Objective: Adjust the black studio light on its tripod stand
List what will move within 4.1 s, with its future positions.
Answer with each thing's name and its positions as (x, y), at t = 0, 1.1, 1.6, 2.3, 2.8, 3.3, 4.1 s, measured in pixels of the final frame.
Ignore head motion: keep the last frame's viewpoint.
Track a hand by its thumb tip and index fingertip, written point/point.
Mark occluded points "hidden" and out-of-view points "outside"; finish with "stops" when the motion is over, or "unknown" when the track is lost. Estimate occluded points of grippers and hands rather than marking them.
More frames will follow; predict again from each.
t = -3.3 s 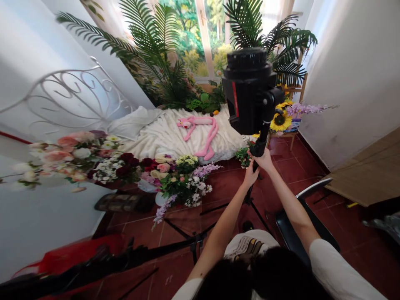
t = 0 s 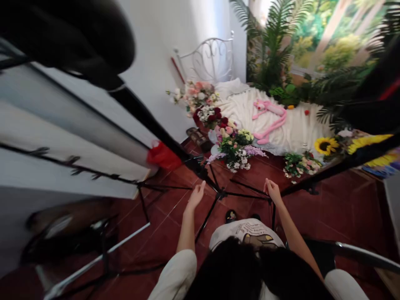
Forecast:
black rounded dome studio light on tripod stand: (75, 37) (104, 21) (104, 20) (105, 23) (104, 17) (153, 47) (151, 62)
right hand: (267, 178)/(266, 188) (200, 162)/(206, 164) (203, 163)/(204, 162) (208, 166)/(209, 165) (178, 171)/(186, 169) (150, 152)/(167, 152) (206, 162)/(200, 160)

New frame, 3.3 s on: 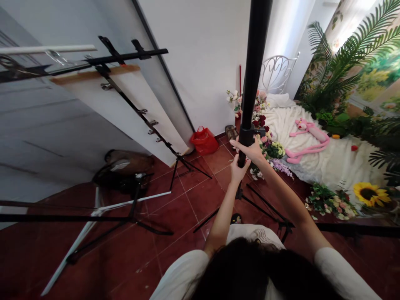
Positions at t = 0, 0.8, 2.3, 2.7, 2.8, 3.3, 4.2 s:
black rounded dome studio light on tripod stand: (254, 62) (247, 72) (247, 73) (249, 76) (250, 76) (251, 152) (251, 152)
left hand: (249, 159)/(245, 159) (249, 156)/(245, 162) (251, 149)/(247, 155) (248, 150)/(245, 153) (247, 157)/(242, 156) (265, 194)/(263, 189) (380, 229)/(364, 233)
right hand: (228, 141)/(234, 145) (249, 163)/(245, 159) (246, 156)/(245, 164) (248, 157)/(248, 168) (251, 165)/(249, 173) (297, 216)/(295, 217) (356, 241)/(354, 253)

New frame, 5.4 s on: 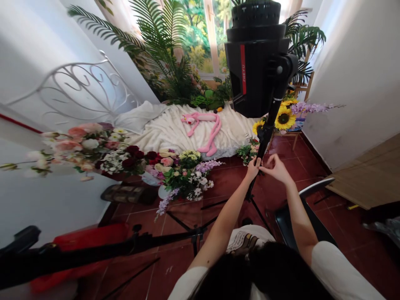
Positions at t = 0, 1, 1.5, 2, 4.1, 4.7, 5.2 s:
black studio light with red stripe on tripod stand: (259, 63) (252, 118) (251, 118) (251, 118) (236, 143) stops
left hand: (260, 157)/(261, 164) (248, 152)/(257, 152) unknown
right hand: (260, 167)/(269, 162) (251, 154)/(256, 150) (251, 154)/(256, 148) (253, 158)/(258, 149) (256, 180)/(260, 177) (217, 186)/(220, 184) (127, 225)/(144, 227)

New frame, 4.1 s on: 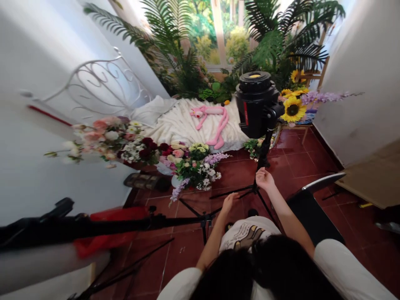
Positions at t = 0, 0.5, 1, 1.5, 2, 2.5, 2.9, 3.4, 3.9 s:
left hand: (235, 190)/(238, 194) (138, 237)/(150, 224) (144, 224)/(151, 215) stops
right hand: (261, 171)/(265, 168) (222, 176)/(225, 174) (143, 205)/(157, 209) unknown

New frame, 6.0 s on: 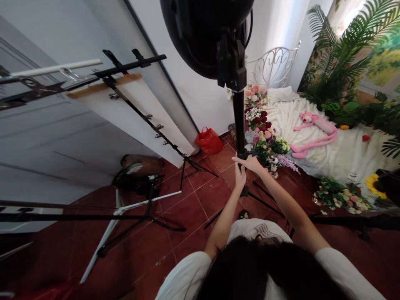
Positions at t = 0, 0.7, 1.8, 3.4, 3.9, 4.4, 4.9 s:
black studio light with red stripe on tripod stand: (389, 186) (389, 186) (389, 186) (389, 186) outside outside outside
black rounded dome studio light on tripod stand: (212, 40) (209, 43) (212, 54) (250, 152) stops
right hand: (231, 158)/(235, 155) (247, 163)/(245, 158) (244, 153)/(248, 149) (292, 204)/(292, 204) (355, 233)/(350, 231) (368, 230)/(361, 243) (355, 229)/(359, 245)

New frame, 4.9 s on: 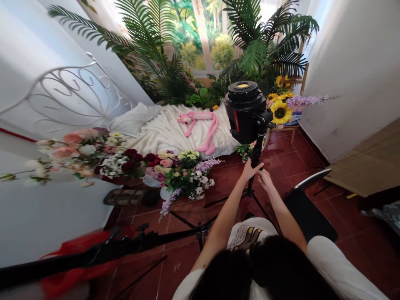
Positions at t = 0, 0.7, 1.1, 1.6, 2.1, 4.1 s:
black studio light with red stripe on tripod stand: (246, 113) (247, 112) (249, 105) (252, 64) hidden (263, 66)
right hand: (257, 169)/(265, 174) (247, 158)/(250, 156) (246, 152)/(249, 153) (245, 134)/(252, 140) (260, 166)/(266, 167) (241, 179)/(247, 186)

